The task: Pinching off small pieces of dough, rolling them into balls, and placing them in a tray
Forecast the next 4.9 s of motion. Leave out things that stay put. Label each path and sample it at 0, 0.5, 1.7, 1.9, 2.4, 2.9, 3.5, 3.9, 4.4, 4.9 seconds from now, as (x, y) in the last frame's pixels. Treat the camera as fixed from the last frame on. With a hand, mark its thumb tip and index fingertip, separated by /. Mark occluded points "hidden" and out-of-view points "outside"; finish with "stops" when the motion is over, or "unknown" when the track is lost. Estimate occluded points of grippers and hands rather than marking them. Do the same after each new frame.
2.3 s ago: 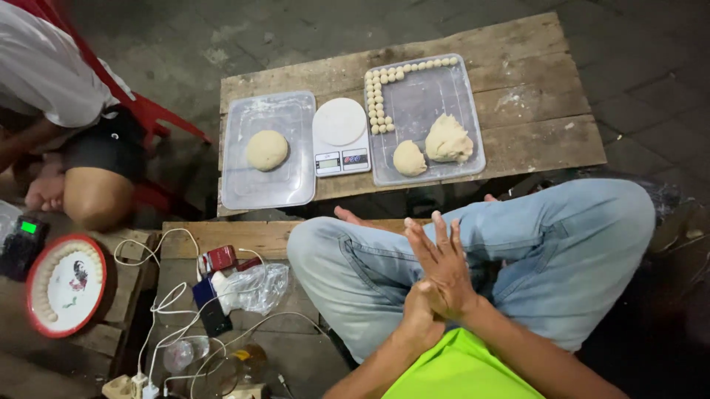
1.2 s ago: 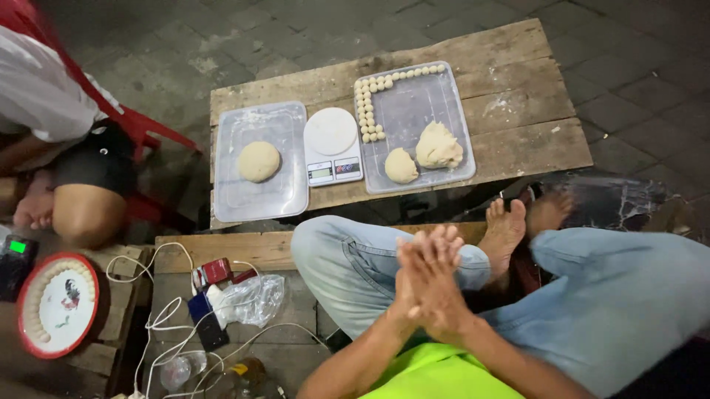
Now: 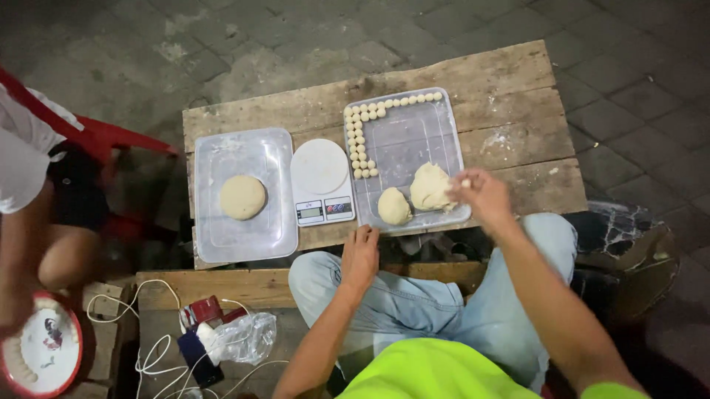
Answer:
small dough ball: (466, 183) (411, 118) (393, 117) stops
small dough ball: hidden hidden hidden hidden hidden hidden (454, 209) (446, 208) (333, 167) (331, 169)
left hand: (378, 247)/(377, 230) (370, 237)/(374, 233) (371, 243)/(372, 242) (371, 245)/(370, 242) (373, 246)/(370, 241) (443, 227)/(437, 202) (443, 213)/(444, 192) (441, 215)/(437, 203) (326, 168)/(320, 163) (401, 202)/(396, 188)
right hand: (457, 188)/(457, 173) (409, 125)/(408, 112) (434, 140)/(434, 127) (458, 186)/(461, 172) (448, 207)/(452, 186) (444, 203)/(450, 192) (453, 210)/(453, 201) (465, 213)/(453, 198) (466, 202)/(463, 195) (457, 198)/(462, 185)

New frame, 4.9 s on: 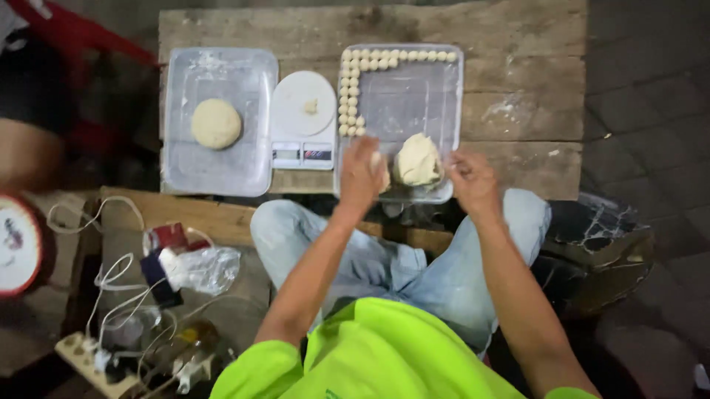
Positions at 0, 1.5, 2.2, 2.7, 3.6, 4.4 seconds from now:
small dough ball: (311, 106) (308, 101) (401, 226) (406, 243) (402, 247) (404, 232)
left hand: (382, 157)/(379, 141) (305, 107)/(298, 97) (395, 225)/(394, 217) (402, 232)/(401, 224) (402, 235)/(400, 225) (398, 225)/(401, 223)
right hand: (443, 165)/(451, 151) (439, 180)/(439, 168) (401, 230)/(404, 216) (409, 239)/(412, 228) (402, 241)/(407, 227) (405, 229)/(405, 216)

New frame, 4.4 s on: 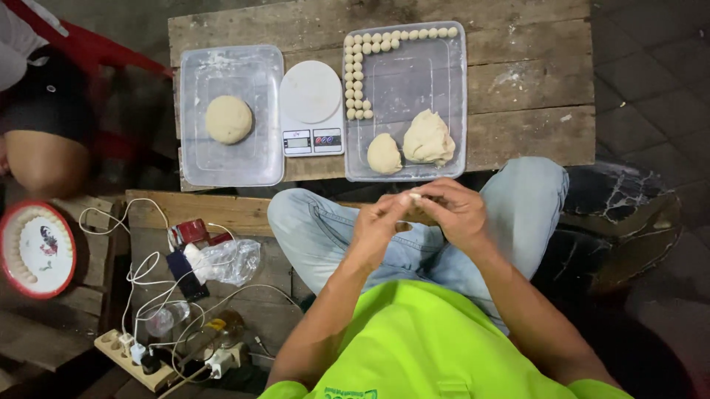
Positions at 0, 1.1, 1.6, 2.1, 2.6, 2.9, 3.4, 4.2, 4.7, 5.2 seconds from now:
small dough ball: (415, 198) hidden hidden hidden hidden hidden hidden hidden (425, 78) (409, 47)
left hand: (409, 197)/(413, 196) (405, 213)/(418, 197) (427, 224)/(424, 204) (390, 182)/(416, 157) (362, 245)/(351, 196) (332, 205)/(328, 167) (395, 187)/(400, 173) (415, 196)/(404, 165) (332, 192)/(330, 190) (326, 186)/(323, 186)
right hand: (417, 200)/(415, 187) (406, 202)/(415, 153) (417, 193)/(435, 167) (397, 194)/(425, 161) (387, 254)/(376, 200) (378, 225)/(379, 192) (382, 210)/(375, 168) (412, 176)/(403, 174) (413, 89)/(414, 76) (418, 52)/(409, 34)

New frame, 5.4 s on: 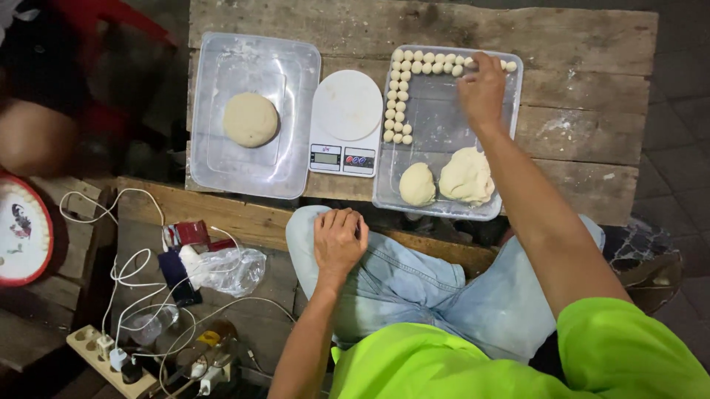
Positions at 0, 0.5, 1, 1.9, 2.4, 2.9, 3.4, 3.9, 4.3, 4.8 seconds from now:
small dough ball: hidden hidden hidden hidden (492, 169) (494, 179) (478, 181) (363, 109) (374, 113) (451, 234)
left hand: (360, 216)/(357, 216) (361, 217)/(358, 217) (370, 219)/(368, 215) (475, 208)/(484, 173) (475, 204)/(481, 171) (495, 198)/(490, 172) (476, 180)/(469, 176) (361, 108)/(358, 108) (372, 121)/(367, 119) (447, 237)/(444, 224)
right hand: (466, 80)/(468, 55) (467, 75)/(475, 54) (494, 181)/(503, 159) (477, 165)/(483, 155) (492, 168)/(496, 160) (507, 182)/(497, 173) (513, 184)/(498, 171) (514, 195)/(506, 187) (481, 227)/(479, 217) (456, 242)/(456, 234)

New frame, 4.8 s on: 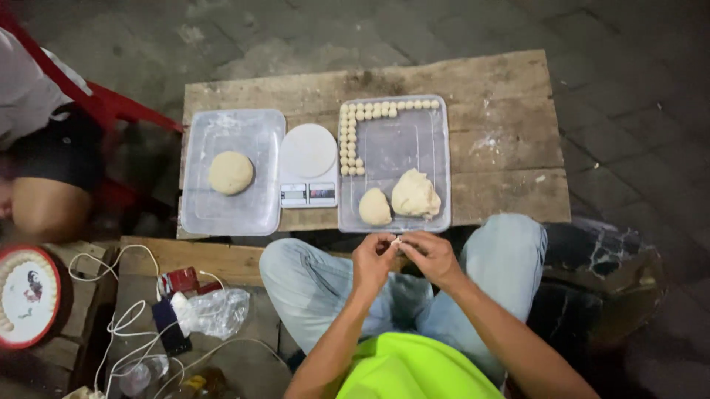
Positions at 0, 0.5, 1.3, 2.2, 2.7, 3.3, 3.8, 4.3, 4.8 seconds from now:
small dough ball: (397, 241) (394, 247) (387, 228) (393, 230) (389, 228) hidden hidden hidden hidden
left hand: (396, 245)/(392, 234) (396, 251)/(392, 242) (388, 234)/(384, 226) (395, 232)/(392, 222) (390, 230)/(388, 216) (368, 288)/(361, 230) (421, 253)/(417, 241) (381, 263)/(383, 234) (381, 235)/(394, 224)
right hand: (399, 245)/(398, 238) (417, 205)/(421, 202) (431, 182)/(431, 178) (397, 234)/(399, 224) (396, 243)/(392, 227) (384, 253)/(386, 206) (388, 257)/(396, 203) (379, 273)/(382, 219) (361, 283)/(380, 234)

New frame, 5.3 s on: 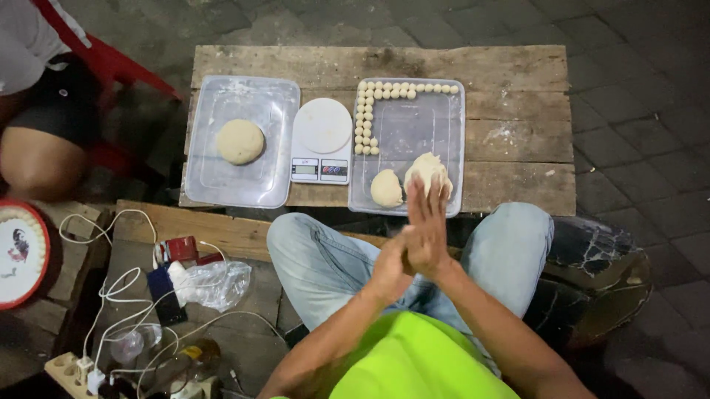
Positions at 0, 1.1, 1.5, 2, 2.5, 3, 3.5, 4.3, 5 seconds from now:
small dough ball: hidden (436, 140) (426, 99) (420, 98) stops
large rough dough lump: (428, 177) (428, 177) (428, 177) (428, 177) (428, 177) (425, 177) (423, 163) (425, 149) (431, 167)
left hand: (395, 223)/(405, 209) (323, 219)/(319, 203) (313, 215)/(316, 207) (312, 213)/(315, 206) (320, 220)/(323, 207) (388, 220)/(368, 197) stops
right hand: (400, 236)/(403, 196) (423, 154)/(428, 137) (427, 107)/(429, 89) (421, 107)/(433, 79) (422, 178)/(428, 142) (415, 198)/(415, 166) (416, 155)/(435, 141) (418, 144)/(425, 129) (434, 179)/(431, 157)

